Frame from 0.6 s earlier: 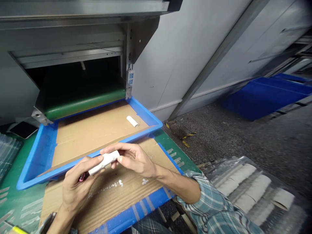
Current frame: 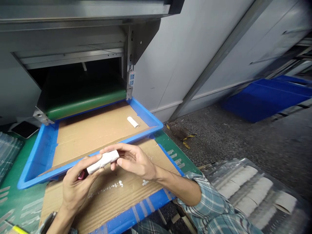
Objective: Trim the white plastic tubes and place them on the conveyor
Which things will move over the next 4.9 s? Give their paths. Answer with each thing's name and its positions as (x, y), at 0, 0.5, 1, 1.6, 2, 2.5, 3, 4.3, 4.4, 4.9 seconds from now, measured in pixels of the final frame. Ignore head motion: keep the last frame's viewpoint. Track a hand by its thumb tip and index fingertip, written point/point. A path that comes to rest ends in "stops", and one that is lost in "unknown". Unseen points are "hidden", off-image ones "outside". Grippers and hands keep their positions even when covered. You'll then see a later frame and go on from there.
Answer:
white plastic tube: (103, 162) (105, 163) (104, 163) (107, 164) (103, 161) (107, 155) (107, 158) stops
pink-handled trimming knife: (82, 175) (84, 176) (83, 176) (85, 179) (83, 176) (93, 164) (79, 175) (86, 174) (85, 176) (81, 178)
left hand: (102, 167)/(100, 157) (103, 170)/(103, 159) (102, 169)/(102, 159) (103, 171)/(105, 160) (101, 167)/(100, 157) (99, 164)/(96, 152) (104, 164)/(99, 154) (100, 166)/(98, 156) (100, 166)/(98, 155) (98, 165)/(99, 158)
right hand: (117, 162)/(105, 151) (117, 161)/(107, 156) (119, 162)/(107, 155) (120, 152)/(109, 158) (114, 161)/(105, 152) (115, 159)/(108, 149) (115, 162)/(105, 153) (109, 165)/(104, 149) (109, 165)/(105, 146) (109, 165)/(105, 147)

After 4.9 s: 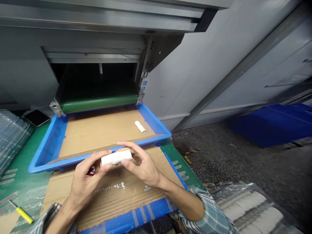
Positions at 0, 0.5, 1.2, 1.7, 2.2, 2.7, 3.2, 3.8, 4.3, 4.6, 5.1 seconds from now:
white plastic tube: (116, 158) (115, 156) (115, 159) (118, 158) (115, 164) stops
pink-handled trimming knife: (92, 171) (92, 171) (94, 173) (104, 160) (88, 172) stops
left hand: (109, 162)/(109, 155) (108, 160)/(108, 151) (110, 164)/(110, 156) (101, 160)/(106, 162) (114, 168)/(105, 166) (113, 168)/(104, 171) (111, 168)/(104, 171) (110, 168)/(103, 173) (112, 170)/(105, 166) (112, 169)/(105, 169) (111, 168)/(104, 171)
right hand: (120, 163)/(117, 145) (120, 164)/(116, 148) (117, 166)/(115, 153) (122, 164)/(115, 152) (119, 167)/(108, 158) (120, 166)/(108, 156) (119, 166)/(108, 153) (119, 167)/(108, 155) (119, 167)/(110, 156) (119, 166)/(112, 156) (118, 164)/(111, 154)

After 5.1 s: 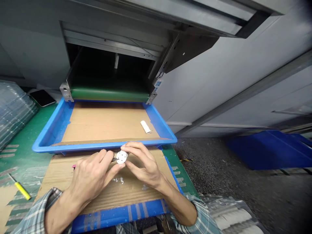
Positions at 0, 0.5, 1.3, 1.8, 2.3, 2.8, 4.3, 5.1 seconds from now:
pink-handled trimming knife: (95, 163) (96, 163) (96, 163) (97, 164) (97, 164) (96, 164) (118, 158) (117, 161)
left hand: (119, 162)/(110, 163) (120, 163)/(112, 162) (119, 162)/(112, 159) (121, 164)/(113, 160) (122, 165)/(114, 159) (123, 165)/(113, 162) (113, 161)/(121, 147) (113, 160)/(123, 151)
right hand: (126, 159)/(122, 148) (124, 162)/(120, 151) (126, 160)/(123, 153) (126, 160)/(125, 155) (126, 160)/(128, 156) (126, 161)/(127, 157) (127, 161)/(129, 149) (127, 161)/(125, 151)

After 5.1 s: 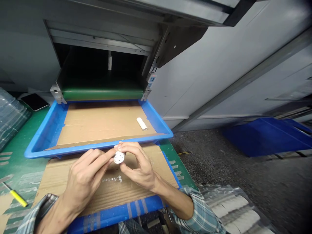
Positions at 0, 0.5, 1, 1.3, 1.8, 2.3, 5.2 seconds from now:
white plastic tube: (119, 157) (119, 158) (120, 158) (120, 157) (120, 157) (126, 163) hidden
pink-handled trimming knife: (111, 161) (112, 159) (112, 159) (112, 159) (112, 158) (106, 156) hidden
left hand: (107, 160)/(116, 150) (108, 161)/(117, 151) (108, 161)/(117, 150) (107, 161)/(117, 150) (107, 161)/(116, 149) (105, 158)/(106, 148) unknown
right hand: (122, 160)/(118, 151) (122, 161)/(118, 151) (122, 161)/(119, 151) (122, 160)/(120, 150) (122, 159)/(119, 150) (122, 169)/(125, 155) (111, 69)/(112, 63)

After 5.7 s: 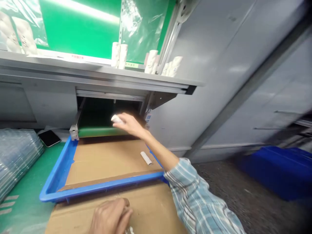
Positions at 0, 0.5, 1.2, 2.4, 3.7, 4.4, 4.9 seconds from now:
white plastic tube: (117, 120) (132, 184) (130, 192) (129, 190) (128, 188) (129, 193) (145, 187)
pink-handled trimming knife: hidden (105, 194) (106, 201) (106, 201) (105, 199) (117, 203) (116, 189)
right hand: (114, 126)/(115, 120) (132, 200)/(130, 176) (136, 201)/(132, 183) (136, 197)/(132, 180) (134, 199)/(131, 177) (127, 201)/(126, 187) (138, 194)/(137, 180)

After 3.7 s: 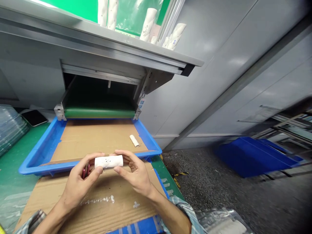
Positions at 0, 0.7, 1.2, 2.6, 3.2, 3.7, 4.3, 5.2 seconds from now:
white plastic tube: (109, 162) (110, 166) (123, 160) (111, 174) (111, 173) (110, 170) (112, 173) (114, 174)
pink-handled trimming knife: (86, 171) (98, 174) (97, 163) (82, 179) (82, 178) (82, 178) (84, 180) (87, 182)
left hand: (101, 165)/(102, 157) (110, 171)/(107, 161) (97, 162)/(101, 161) (108, 180)/(99, 177) (107, 178)/(98, 179) (106, 176)/(99, 178) (109, 179)/(100, 179) (109, 179)/(102, 183)
right hand: (113, 170)/(114, 152) (107, 172)/(108, 161) (118, 167)/(118, 155) (113, 178)/(105, 168) (112, 177)/(107, 167) (113, 177)/(108, 165) (113, 175)/(110, 165) (116, 173)/(116, 169)

